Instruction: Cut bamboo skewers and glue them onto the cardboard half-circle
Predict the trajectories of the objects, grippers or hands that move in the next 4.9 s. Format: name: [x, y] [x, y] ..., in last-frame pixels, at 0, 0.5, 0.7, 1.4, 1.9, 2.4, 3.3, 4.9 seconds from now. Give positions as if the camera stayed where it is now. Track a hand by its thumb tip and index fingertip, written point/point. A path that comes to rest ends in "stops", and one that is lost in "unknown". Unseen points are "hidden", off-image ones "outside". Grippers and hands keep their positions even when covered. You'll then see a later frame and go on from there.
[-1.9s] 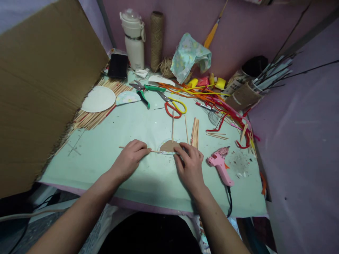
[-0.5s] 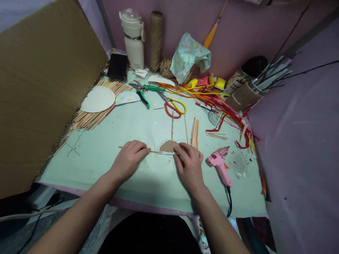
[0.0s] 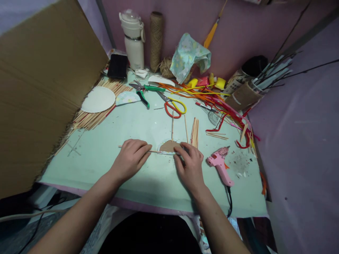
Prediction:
pink hot glue gun: [219, 163] [219, 163] [219, 163] [219, 163] [219, 163] [219, 163] [221, 172] [200, 171]
left hand: [149, 152]/[152, 148] [146, 151]/[151, 147] [146, 152]/[151, 149] [180, 177]/[189, 178] [181, 178]/[189, 178] [179, 167]/[180, 174] [178, 172]/[177, 179] [178, 172]/[177, 179]
right hand: [177, 155]/[175, 149] [188, 157]/[184, 154] [205, 161]/[203, 156] [197, 146]/[195, 153] [201, 149]/[199, 154] [196, 172]/[197, 178] [216, 180]/[209, 172] [198, 178]/[192, 166]

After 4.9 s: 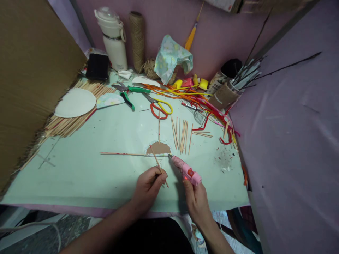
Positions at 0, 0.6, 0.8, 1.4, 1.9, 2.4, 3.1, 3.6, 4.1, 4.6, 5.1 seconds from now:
pink hot glue gun: [186, 171] [189, 171] [189, 171] [205, 169] [214, 162] stops
single bamboo skewer: [159, 167] [160, 166] [159, 166] [160, 167] [161, 171] [182, 169] [187, 153] stops
left hand: [164, 174]/[164, 182] [165, 174]/[164, 182] [165, 174]/[164, 182] [165, 174]/[164, 182] [165, 173]/[164, 183] [175, 183]/[169, 193] [165, 170]/[169, 177] [166, 171]/[168, 179] [166, 171]/[169, 179] [161, 163]/[167, 154] [160, 162]/[164, 152]
right hand: [185, 178]/[179, 166] [187, 178]/[181, 167] [187, 178]/[182, 167] [202, 175]/[201, 174] [211, 168]/[216, 159] [180, 180]/[174, 177] [191, 153]/[185, 151] [190, 154]/[184, 151] [184, 153]/[180, 151] [182, 154]/[176, 153] [181, 154]/[176, 153]

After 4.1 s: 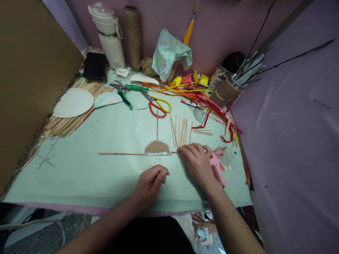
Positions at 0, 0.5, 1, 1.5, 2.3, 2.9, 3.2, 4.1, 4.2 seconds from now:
left hand: [164, 171]/[167, 178] [159, 162]/[166, 153] stops
right hand: [183, 152]/[179, 150] [181, 153]/[175, 152] [180, 154]/[175, 152] [179, 154]/[175, 153] [180, 154]/[175, 153] [180, 154]/[174, 152] [179, 155]/[173, 153] stops

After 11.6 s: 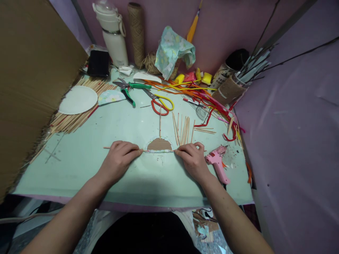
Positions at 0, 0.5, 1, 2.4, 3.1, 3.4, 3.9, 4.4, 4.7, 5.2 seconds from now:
bunch of cut bamboo skewers: [183, 131] [183, 131] [183, 131] [185, 131] [185, 132] [186, 132] [188, 123] [190, 125] [190, 124] [189, 117]
left hand: [137, 153]/[143, 153] [137, 153]/[143, 153] [137, 153]/[143, 153] [178, 132]/[174, 131] [182, 128]/[180, 126] [182, 128]/[184, 124] [185, 128]/[184, 121] [188, 124]/[189, 125] [189, 124]/[189, 123] [190, 117]/[192, 115]
right hand: [181, 151]/[175, 153] [181, 151]/[175, 153] [181, 151]/[175, 152] [209, 162]/[223, 156] [215, 162]/[225, 155] [198, 137]/[199, 129] [191, 127]/[191, 121] unknown

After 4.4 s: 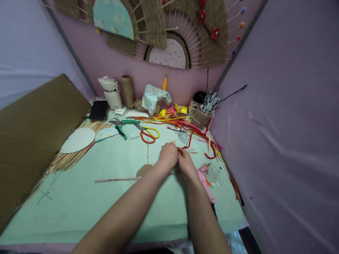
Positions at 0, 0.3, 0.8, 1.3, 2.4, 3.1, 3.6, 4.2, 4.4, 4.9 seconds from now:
bunch of cut bamboo skewers: [174, 150] [175, 148] [172, 143] [164, 131] [163, 150] [166, 153] [167, 153] [168, 154] stops
left hand: [171, 149]/[174, 149] [173, 149]/[174, 148] [173, 143]/[175, 141] [168, 134]/[169, 135] [165, 155]/[167, 161] [168, 157]/[170, 163] stops

